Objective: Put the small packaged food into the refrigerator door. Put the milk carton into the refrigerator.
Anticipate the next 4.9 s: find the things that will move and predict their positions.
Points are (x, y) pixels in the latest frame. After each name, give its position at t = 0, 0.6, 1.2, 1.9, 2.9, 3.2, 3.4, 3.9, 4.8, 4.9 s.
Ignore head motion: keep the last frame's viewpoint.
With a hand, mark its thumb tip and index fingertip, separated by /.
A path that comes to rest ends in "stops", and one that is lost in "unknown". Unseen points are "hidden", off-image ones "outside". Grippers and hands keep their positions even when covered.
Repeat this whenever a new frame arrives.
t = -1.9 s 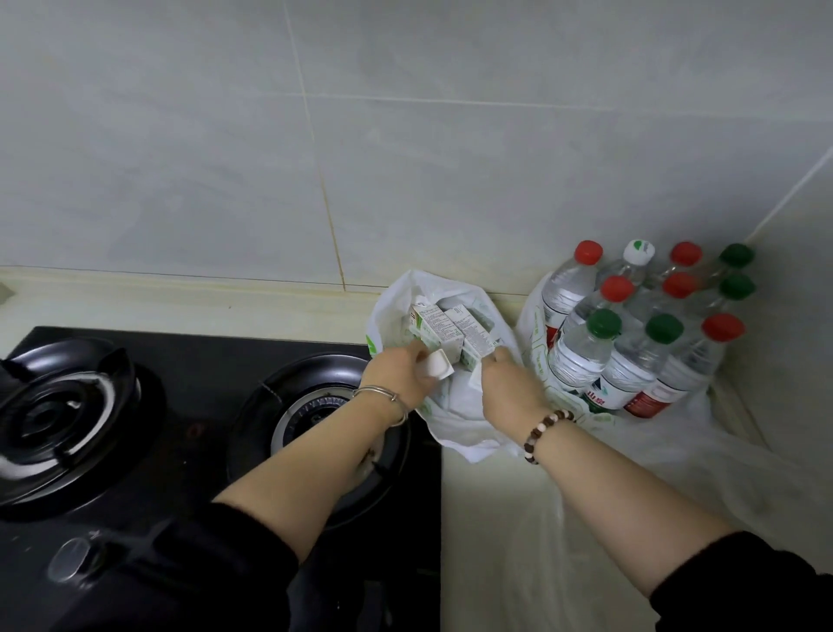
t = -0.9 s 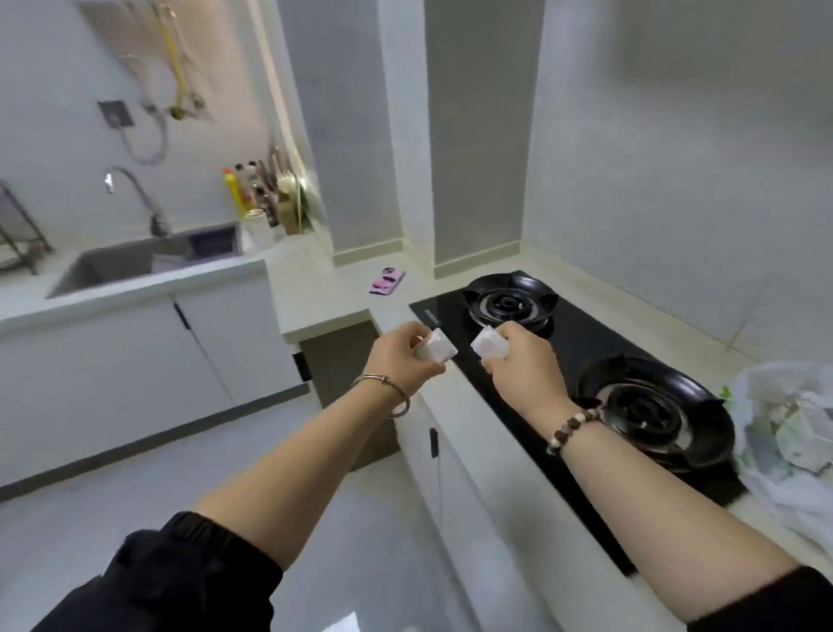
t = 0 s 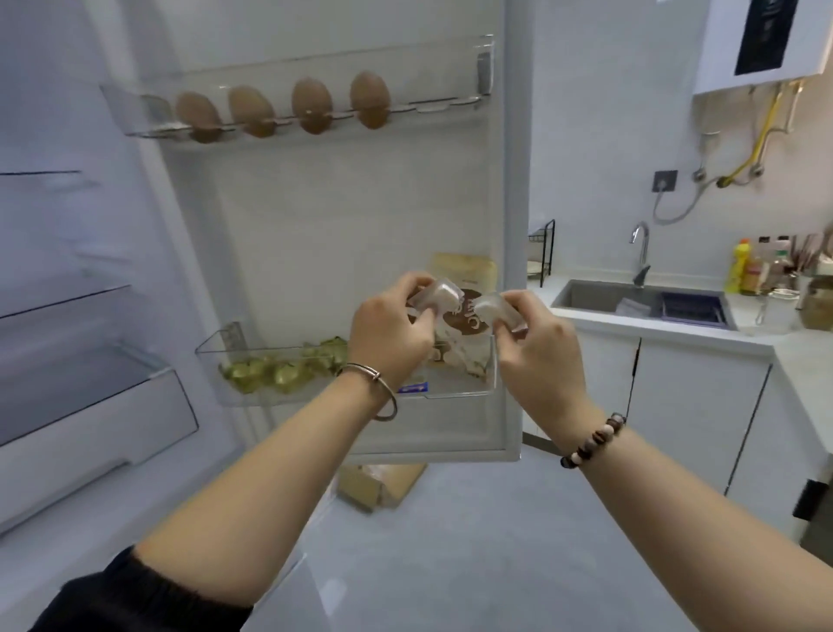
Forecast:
small butter packet: (437, 297) (401, 340) (376, 369) stops
small butter packet: (496, 310) (405, 337) (409, 361) stops
left hand: (431, 307)/(436, 290) (382, 357)/(380, 344) (401, 311)/(396, 315) (762, 337)/(780, 256) unknown
right hand: (497, 320)/(492, 308) (411, 333)/(412, 332) (419, 289)/(412, 295) (817, 339)/outside unknown

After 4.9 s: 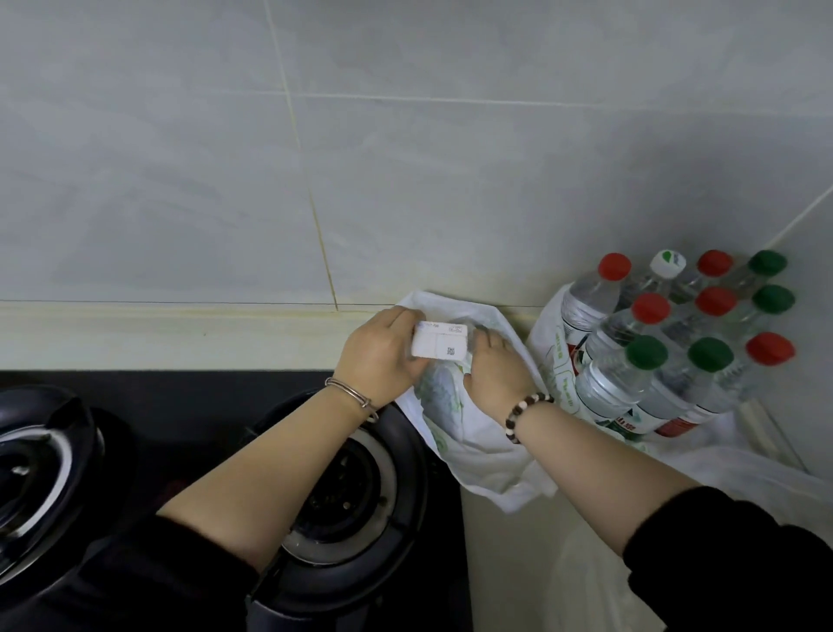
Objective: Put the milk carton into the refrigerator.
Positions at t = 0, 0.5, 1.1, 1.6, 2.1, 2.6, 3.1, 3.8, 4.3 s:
white and green milk carton: (440, 343) (422, 330) (373, 369) outside hidden hidden hidden hidden hidden
white and green milk carton: (469, 354) (464, 354) (461, 397) (343, 619) hidden hidden hidden hidden hidden
left hand: (432, 348)/(420, 324) (424, 345)/(400, 314) (372, 360)/(332, 344) outside unknown
right hand: (469, 372)/(477, 331) (493, 365)/(484, 343) (474, 421)/(468, 404) outside unknown

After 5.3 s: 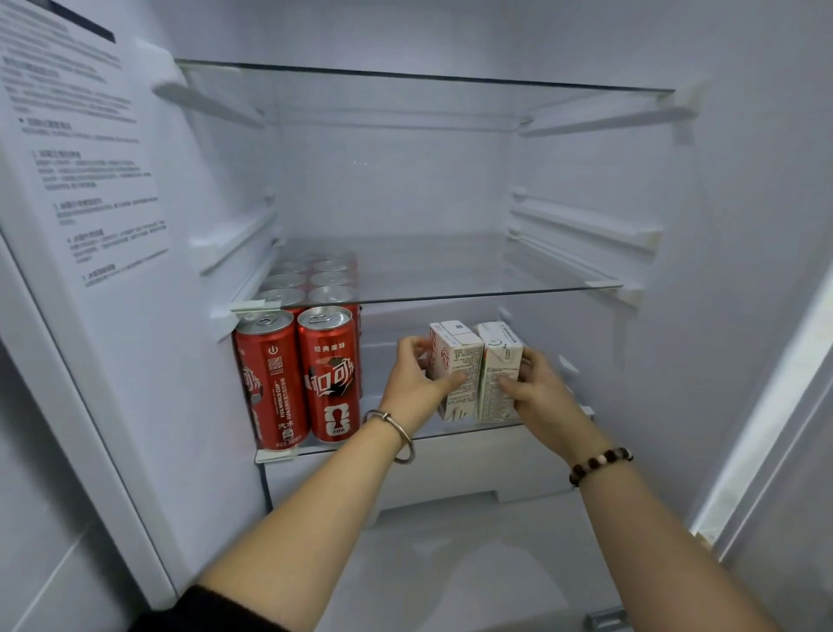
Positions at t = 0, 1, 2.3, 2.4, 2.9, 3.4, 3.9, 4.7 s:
white and green milk carton: (456, 370) (526, 316) outside outside (359, 20) outside (319, 13) outside
white and green milk carton: (498, 371) (612, 329) outside outside outside outside (409, 9) outside
left hand: (463, 375)/(439, 343) (531, 312)/(505, 284) outside outside (373, 43)/(357, 41) (338, 19)/(336, 16) (296, 10)/(302, 22) outside
right hand: (495, 381)/(500, 351) (550, 319)/(596, 290) outside outside outside (478, 11)/(499, 8) (403, 40)/(396, 36) (318, 29)/(320, 48)

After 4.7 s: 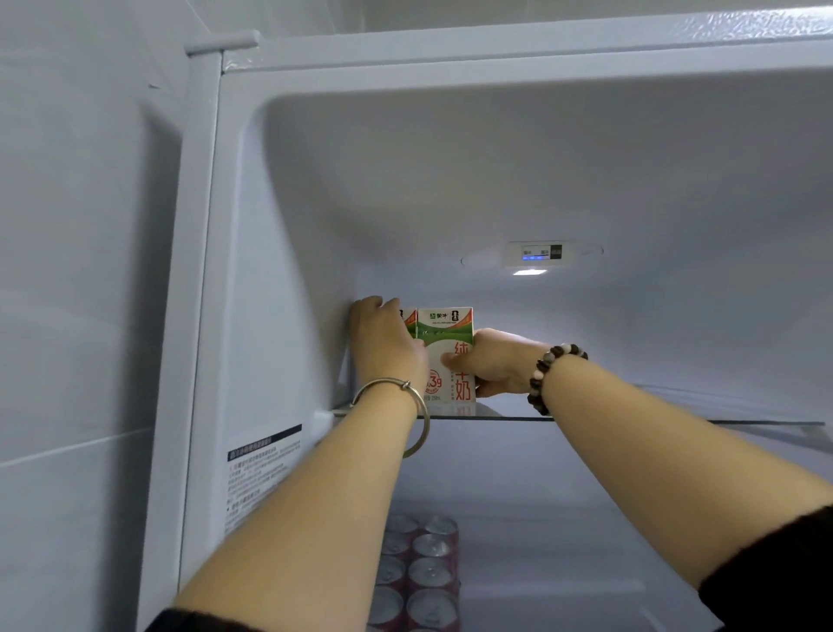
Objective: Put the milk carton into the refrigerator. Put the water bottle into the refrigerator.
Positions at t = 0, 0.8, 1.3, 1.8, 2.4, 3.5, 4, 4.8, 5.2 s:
white and green milk carton: (397, 358) (381, 388) stops
white and green milk carton: (445, 360) (452, 375) stops
left hand: (413, 332)/(403, 317) (586, 426)/(584, 387) outside unknown
right hand: (441, 357)/(441, 364) (685, 436)/(685, 409) outside unknown

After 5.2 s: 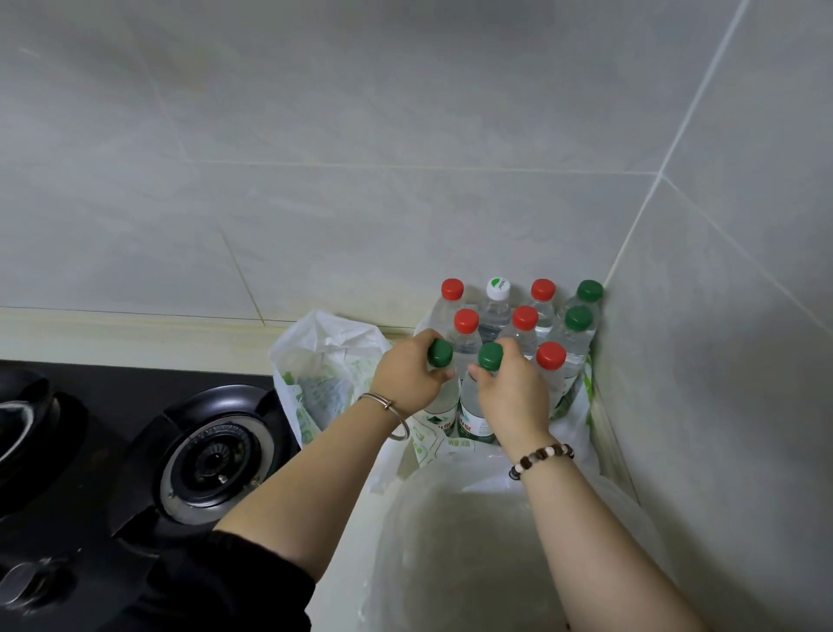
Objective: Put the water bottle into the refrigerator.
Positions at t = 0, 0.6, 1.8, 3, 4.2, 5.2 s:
green-capped water bottle: (440, 387) (347, 382) hidden hidden hidden hidden
green-capped water bottle: (480, 394) (419, 391) hidden hidden hidden hidden
left hand: (452, 367)/(441, 350) (353, 347)/(333, 319) unknown
right hand: (473, 361)/(491, 354) (394, 338)/(425, 313) unknown

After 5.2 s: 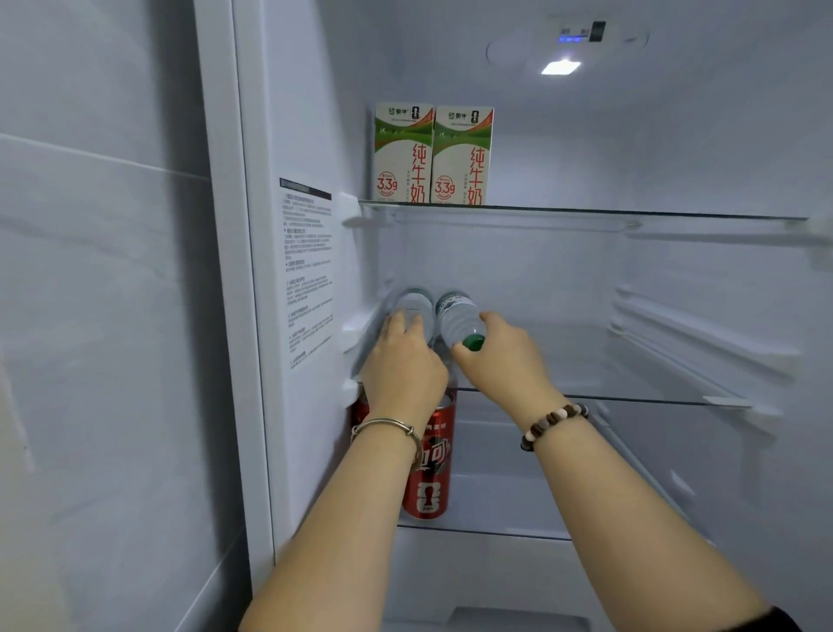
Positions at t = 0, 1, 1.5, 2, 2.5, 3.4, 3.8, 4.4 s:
left hand: (416, 342)/(413, 306) (399, 326)/(407, 328) (411, 326)/(408, 315) (471, 432)/(460, 396) outside unknown
right hand: (460, 338)/(475, 320) (441, 333)/(459, 301) (441, 332)/(458, 299) (515, 422)/(529, 388) outside unknown

